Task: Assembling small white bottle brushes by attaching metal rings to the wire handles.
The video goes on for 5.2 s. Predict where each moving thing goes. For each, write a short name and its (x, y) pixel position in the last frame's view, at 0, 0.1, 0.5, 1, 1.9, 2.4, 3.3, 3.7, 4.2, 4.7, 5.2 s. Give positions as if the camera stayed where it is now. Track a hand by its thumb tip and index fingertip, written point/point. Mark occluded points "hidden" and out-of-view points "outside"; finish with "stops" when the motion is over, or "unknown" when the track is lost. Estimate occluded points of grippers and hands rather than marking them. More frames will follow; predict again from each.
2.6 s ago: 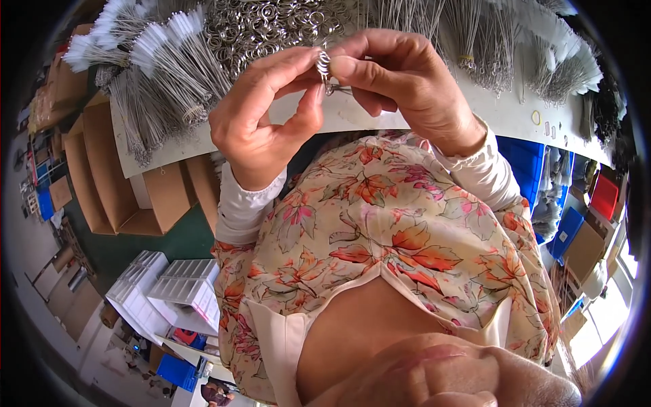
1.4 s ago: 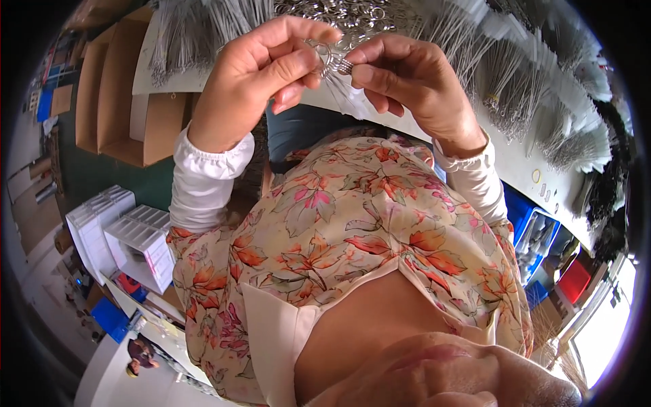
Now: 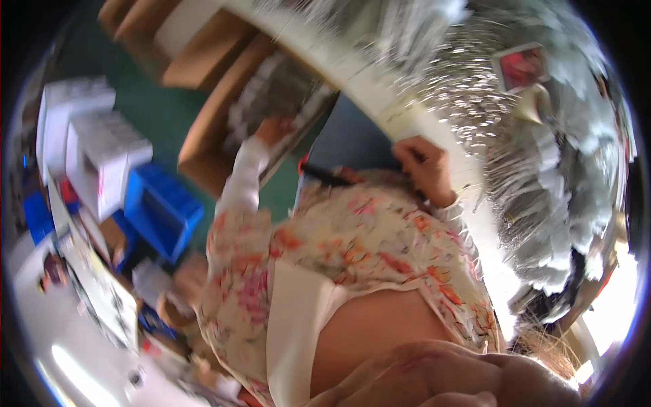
bunch of long white bottle brushes: hidden hidden hidden hidden hidden hidden hidden hidden (584, 86) (571, 113) (572, 109)
left hand: (295, 130)/(291, 120) (286, 119)/(287, 112) outside outside outside outside unknown
right hand: (398, 151)/(399, 149) (393, 152)/(393, 148) (442, 163)/(439, 157) (559, 170)/(558, 170) (606, 115)/(600, 110) (583, 157)/(580, 157) (587, 168)/(587, 167) (581, 163)/(580, 167) (552, 136)/(556, 141) (554, 129)/(560, 133) (560, 135)/(563, 142)

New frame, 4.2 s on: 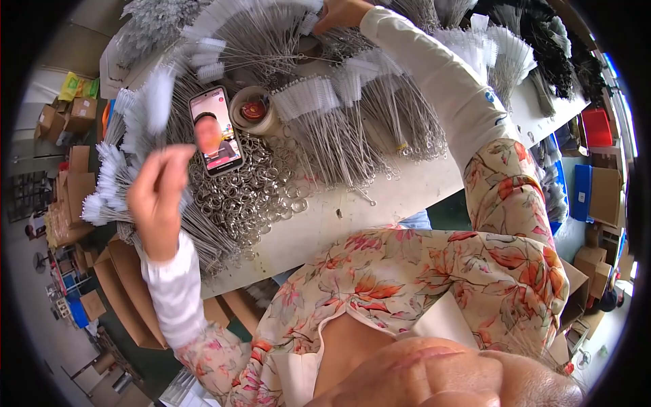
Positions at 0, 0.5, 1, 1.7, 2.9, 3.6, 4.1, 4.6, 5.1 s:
bunch of long white bottle brushes: (160, 127) (279, 9) (269, 11) (280, 2) (281, 231) (252, 222) (250, 216) (199, 186) (291, 235)
left hand: (178, 157)/(188, 153) (289, 26)/(287, 14) (281, 24)/(278, 15) outside (280, 242)/(293, 233) (262, 235)/(278, 229) (262, 233)/(277, 230) (242, 205)/(251, 186) (288, 213)/(279, 199)
right hand: (319, 33)/(328, 21) (308, 29)/(317, 16) (316, 20)/(328, 10) (326, 9)/(336, 7) outside outside outside outside (309, 159)/(287, 165)

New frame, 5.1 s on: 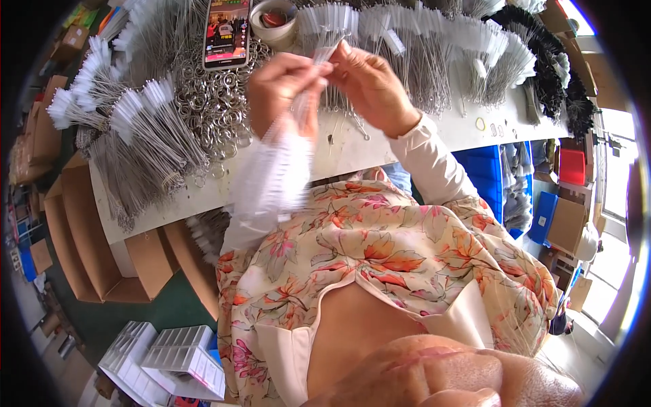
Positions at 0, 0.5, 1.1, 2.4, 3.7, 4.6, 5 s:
bunch of long white bottle brushes: (300, 117) (456, 106) (426, 134) (372, 109) (348, 142) (341, 144) (341, 144)
metal ring: hidden hidden hidden (282, 136) (290, 162) stops
left hand: (316, 79)/(308, 66) (348, 146)/(344, 125) (302, 136)/(304, 122) (278, 141)/(282, 119) (225, 63)/(229, 43) (167, 118)/(161, 125) (159, 123)/(155, 127)
right hand: (346, 47)/(318, 51) (403, 121)/(408, 119) (375, 145)/(378, 146) (306, 153)/(292, 144) (305, 162)/(298, 162) (340, 45)/(347, 41) (395, 17)/(396, 17)

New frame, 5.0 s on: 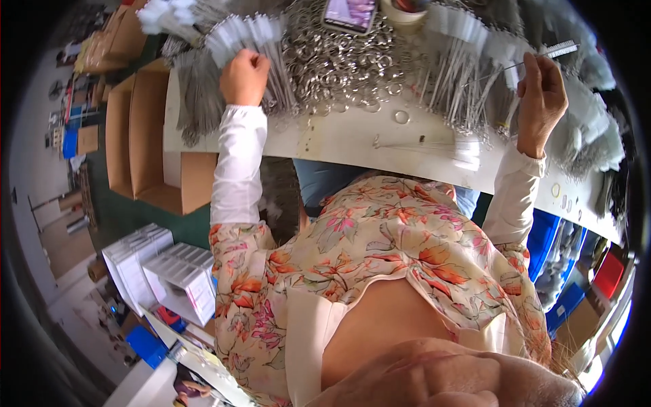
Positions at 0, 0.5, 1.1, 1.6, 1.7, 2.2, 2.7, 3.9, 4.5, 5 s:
bunch of small white bottle brushes: (544, 56) (565, 124) (536, 84) (573, 154) (574, 153) (601, 142) (478, 68) (477, 83) (446, 79) (481, 142)
left hand: (261, 56)/(255, 58) (185, 83)/(178, 82) (189, 86)/(186, 87) (168, 88)/(172, 85) (170, 87)/(176, 84) (247, 103)/(254, 86) (432, 83)/(440, 89) (423, 94)/(431, 102) (437, 90)/(439, 85) (463, 137)/(475, 123)
right hand: (527, 57)/(527, 56) (566, 130)/(562, 119) (533, 95)/(535, 97) (574, 154)/(581, 152) (577, 150)/(582, 148) unknown

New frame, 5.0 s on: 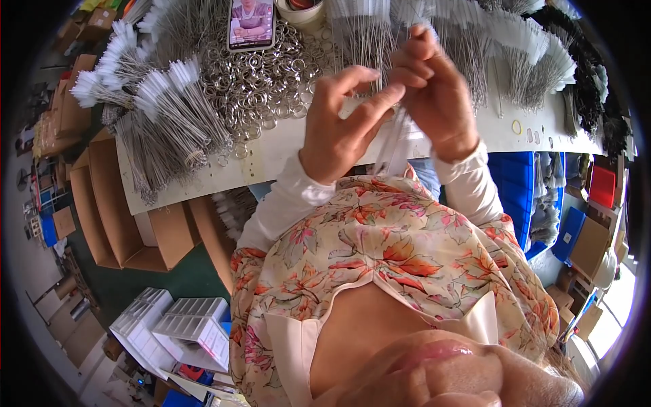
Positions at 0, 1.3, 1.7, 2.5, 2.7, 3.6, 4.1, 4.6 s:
bunch of long white bottle brushes: hidden (365, 130) (351, 144) (334, 128) (331, 124) (331, 128) (333, 130) (328, 135)
metal ring: hidden (310, 139) (304, 140) (298, 110) stops
bunch of small white bottle brushes: (405, 107) (423, 146) (377, 137) (334, 117) (332, 115) (336, 118) (337, 124) (332, 127)
left hand: (388, 109)/(392, 90) (308, 140)/(301, 144) (296, 137)/(304, 129) (292, 120)/(285, 89) (286, 113)/(280, 83) (284, 115)/(282, 86) (287, 116)/(284, 92) (286, 115)/(281, 86)
right hand: (439, 36)/(422, 35) (375, 150)/(373, 147) (334, 151)/(330, 146) (314, 92)/(308, 101) (307, 95)/(304, 103) (312, 105)/(308, 104) (315, 112)/(309, 115) (314, 105)/(303, 97)

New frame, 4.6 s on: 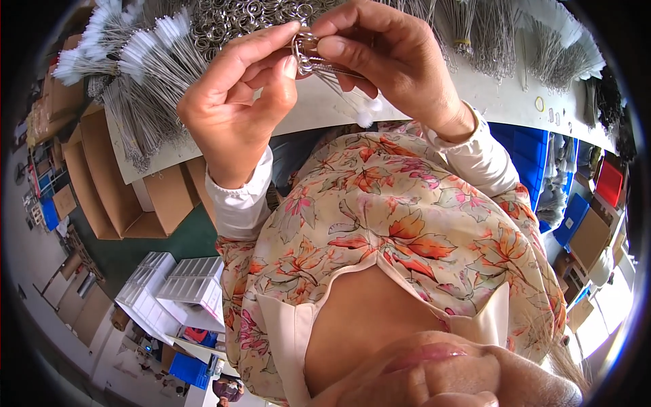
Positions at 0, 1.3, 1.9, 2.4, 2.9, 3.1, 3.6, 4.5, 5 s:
bunch of long white bottle brushes: (341, 86) (297, 73) (247, 100) (182, 229) (248, 190) (266, 157) hidden hidden hidden
metal ring: (303, 53) (289, 47) (208, 52) hidden hidden hidden hidden hidden hidden
bunch of small white bottle brushes: (348, 76) (304, 67) (239, 96) (180, 228) (250, 187) (267, 159) hidden hidden hidden
left hand: (289, 61)/(284, 26) (270, 41)/(279, 33) (160, 58)/(201, 35) (146, 215)/(158, 207) (264, 159)/(261, 155) (277, 162)/(272, 158) (117, 91)/(126, 77) (130, 20)/(126, 27) outside
right hand: (326, 49)/(312, 40) (317, 45)/(306, 47) (247, 71)/(237, 60) (297, 120)/(295, 115) (331, 108)/(329, 106) (324, 112)/(323, 108) (329, 119)/(326, 113) outside outside

